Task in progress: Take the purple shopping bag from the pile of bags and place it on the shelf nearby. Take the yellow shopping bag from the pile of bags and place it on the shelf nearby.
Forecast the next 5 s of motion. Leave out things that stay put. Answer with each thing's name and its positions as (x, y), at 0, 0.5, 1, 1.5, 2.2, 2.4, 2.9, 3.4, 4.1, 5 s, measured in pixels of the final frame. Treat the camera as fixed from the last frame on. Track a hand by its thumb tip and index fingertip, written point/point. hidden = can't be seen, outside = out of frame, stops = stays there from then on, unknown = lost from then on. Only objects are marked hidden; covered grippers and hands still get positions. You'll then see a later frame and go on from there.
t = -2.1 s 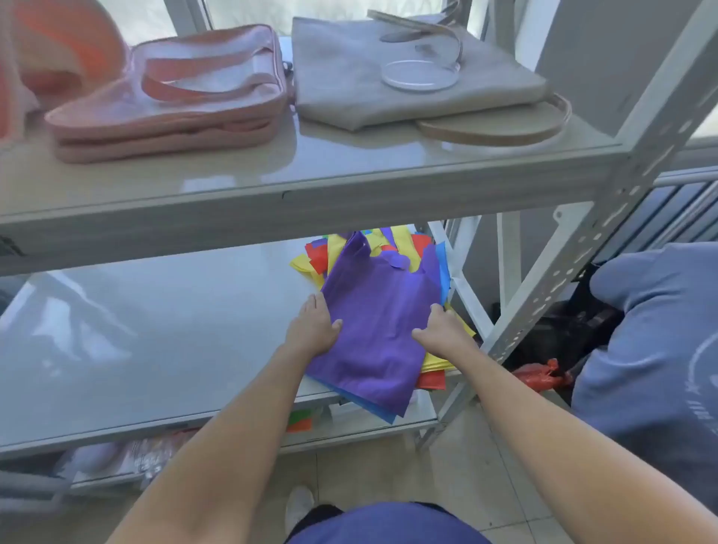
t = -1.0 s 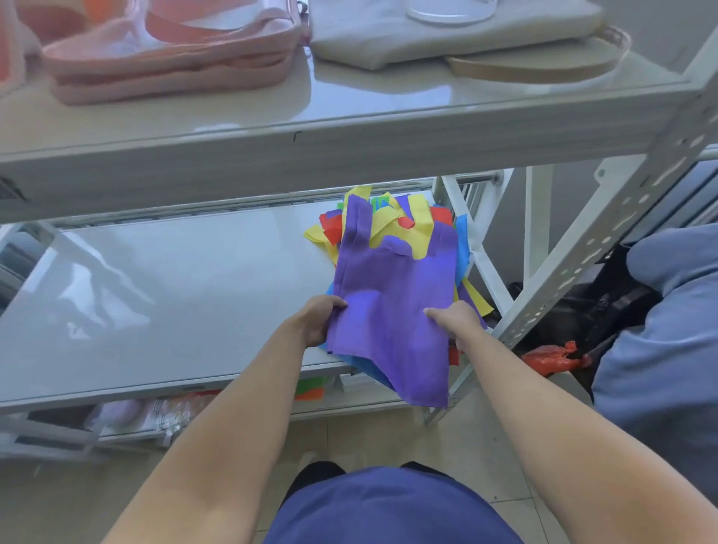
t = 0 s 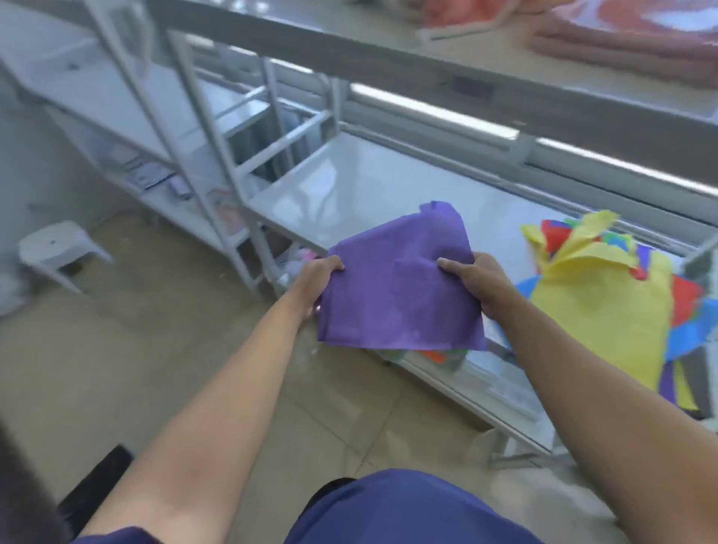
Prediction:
purple shopping bag: (401, 286) (241, 286) (157, 253) (105, 214) (104, 162) (112, 149) (171, 88) (204, 138) (199, 129) (194, 123)
left hand: (348, 266)/(351, 270) (138, 281)/(136, 297) (43, 221)/(50, 237) outside outside/(2, 112) (4, 90)/(12, 92) (62, 37)/(71, 28) (126, 99)/(133, 95) (118, 92)/(127, 87) (48, 111)/(66, 87)
right hand: (437, 263)/(439, 265) (215, 243)/(222, 244) (117, 187)/(122, 189) (51, 151)/(57, 152) (48, 96)/(55, 100) (55, 82)/(62, 86) (93, 35)/(108, 42) (152, 107)/(155, 104) (137, 97)/(153, 97) (23, 113)/(45, 101)

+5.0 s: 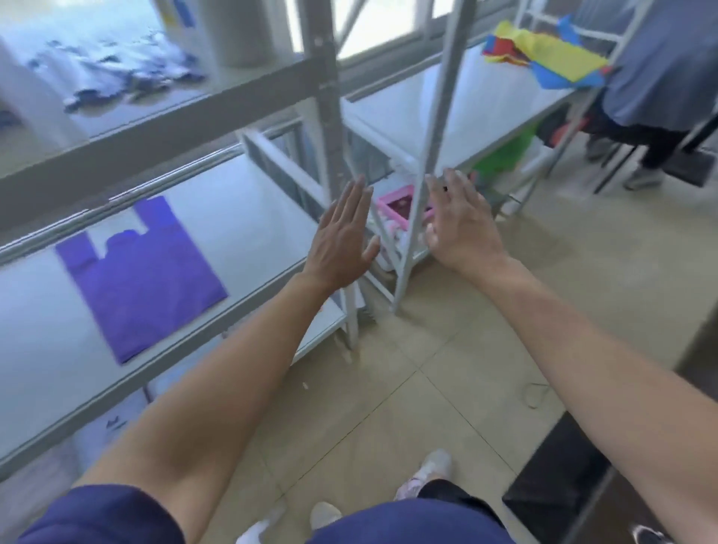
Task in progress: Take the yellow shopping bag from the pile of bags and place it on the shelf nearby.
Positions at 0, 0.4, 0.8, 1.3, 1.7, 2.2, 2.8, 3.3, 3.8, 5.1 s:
yellow shopping bag: (552, 52) (552, 52) (552, 52) (552, 52) (552, 52) (552, 52) (559, 53) (566, 54) (563, 60) (605, 155)
left hand: (377, 236)/(365, 188) (520, 187)/(516, 140) (585, 124)/(582, 85) (603, 68)/(594, 42) (612, 41)/(598, 21) (577, 50)/(563, 40) (559, 57)/(550, 63) (580, 61)/(571, 67) (562, 57)/(556, 64) (629, 170)/(622, 176)
right hand: (428, 225)/(434, 182) (611, 178)/(630, 126) (648, 125)/(670, 81) (671, 53)/(693, 19) (675, 23)/outside (612, 32)/(617, 11) (586, 46)/(581, 42) (582, 40)/(583, 45) (579, 35)/(573, 46) (592, 106)/(588, 114)

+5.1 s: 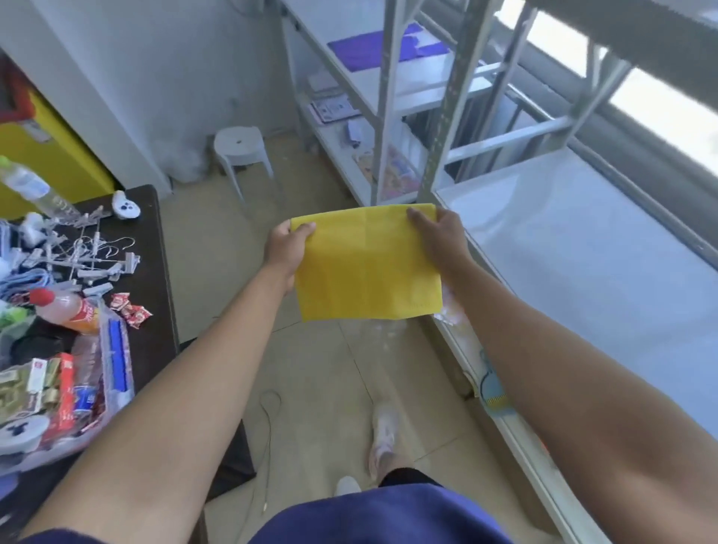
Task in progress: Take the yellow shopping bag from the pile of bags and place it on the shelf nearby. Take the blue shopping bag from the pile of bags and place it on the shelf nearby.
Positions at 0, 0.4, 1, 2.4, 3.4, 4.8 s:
yellow shopping bag: (367, 262) (320, 182) (275, 97) (406, 87) (421, 82) (421, 82)
left hand: (314, 225)/(316, 228) (270, 152)/(271, 157) (235, 60)/(235, 67) (379, 52)/(392, 40) (370, 44)/(379, 42) (371, 154)/(404, 148)
right hand: (411, 208)/(412, 220) (346, 127)/(349, 140) (285, 41)/(293, 52) (400, 65)/(420, 71) (402, 70)/(423, 62) (314, 178)/(334, 179)

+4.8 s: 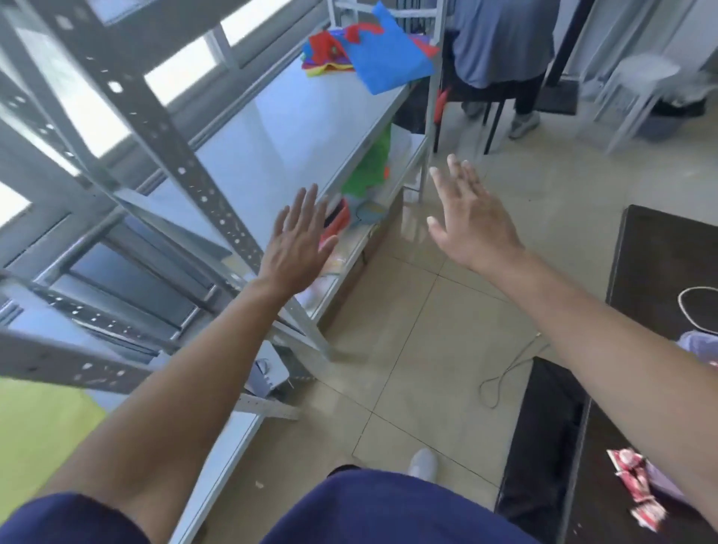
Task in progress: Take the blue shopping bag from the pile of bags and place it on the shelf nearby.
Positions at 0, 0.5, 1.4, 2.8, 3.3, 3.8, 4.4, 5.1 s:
blue shopping bag: (387, 56) (387, 56) (387, 56) (401, 54) (393, 29) (376, 61) (277, 118) (259, 177)
left hand: (334, 234)/(320, 196) (371, 129)/(359, 103) (402, 46)/(389, 40) (396, 49)/(392, 59) (379, 30)/(378, 34) (355, 51)/(358, 58) (244, 134)/(249, 135) (245, 207)/(232, 203)
right hand: (433, 213)/(442, 161) (448, 114)/(454, 75) (440, 14)/outside (411, 35)/(408, 39) outside (363, 21)/(361, 28) (271, 71)/(263, 70) (280, 153)/(267, 150)

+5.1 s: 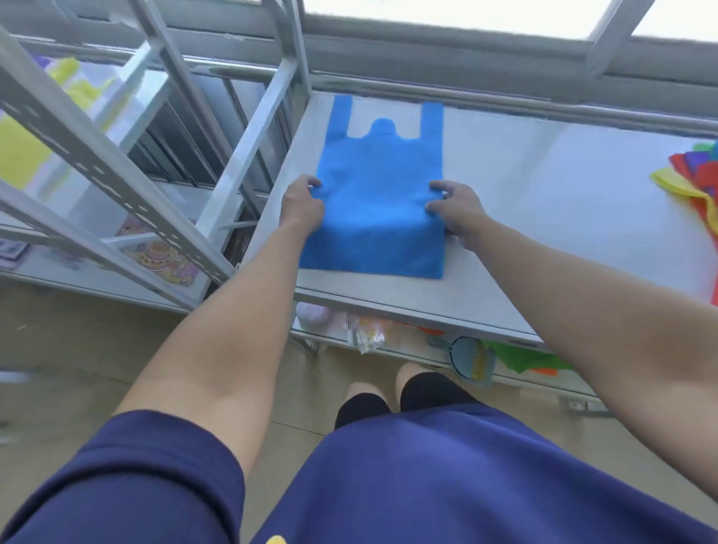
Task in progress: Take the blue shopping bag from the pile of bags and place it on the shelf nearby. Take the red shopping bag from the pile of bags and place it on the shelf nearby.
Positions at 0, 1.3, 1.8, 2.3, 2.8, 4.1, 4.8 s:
red shopping bag: (707, 185) (707, 185) (663, 273) (676, 271) (695, 290) (552, 274) (547, 230)
left hand: (312, 205)/(318, 186) outside outside outside outside (528, 302)/(497, 285) (500, 234)/(477, 192)
right hand: (428, 209)/(432, 188) outside outside outside outside (651, 267)/(633, 263) (602, 236)/(605, 233)

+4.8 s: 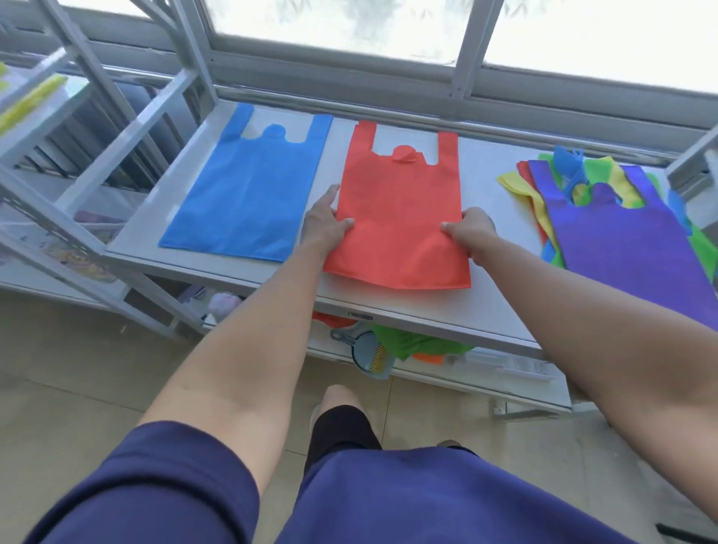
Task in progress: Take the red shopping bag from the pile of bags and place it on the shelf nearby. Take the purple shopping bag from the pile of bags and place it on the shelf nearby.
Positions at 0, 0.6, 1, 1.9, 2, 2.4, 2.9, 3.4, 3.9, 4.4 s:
red shopping bag: (398, 219) (449, 216) stops
purple shopping bag: (628, 249) (628, 249) (619, 274) (588, 276) (583, 281) (585, 267) (591, 306) (556, 286) (391, 323) (77, 473)
left hand: (352, 219)/(333, 182) (460, 227)/(419, 185) (598, 275)/(573, 250) (593, 313)/(602, 306) (592, 313)/(599, 305) (596, 295)/(613, 290) (615, 340)/(601, 334) (595, 290)/(583, 285) (360, 365)/(340, 343) outside
right hand: (442, 224)/(450, 223) (577, 229)/(581, 222) outside (692, 297)/(696, 317) (689, 301)/(684, 327) (686, 298)/(694, 356) (681, 312)/(662, 317) (656, 248)/(648, 253) (455, 253)/(446, 251) outside

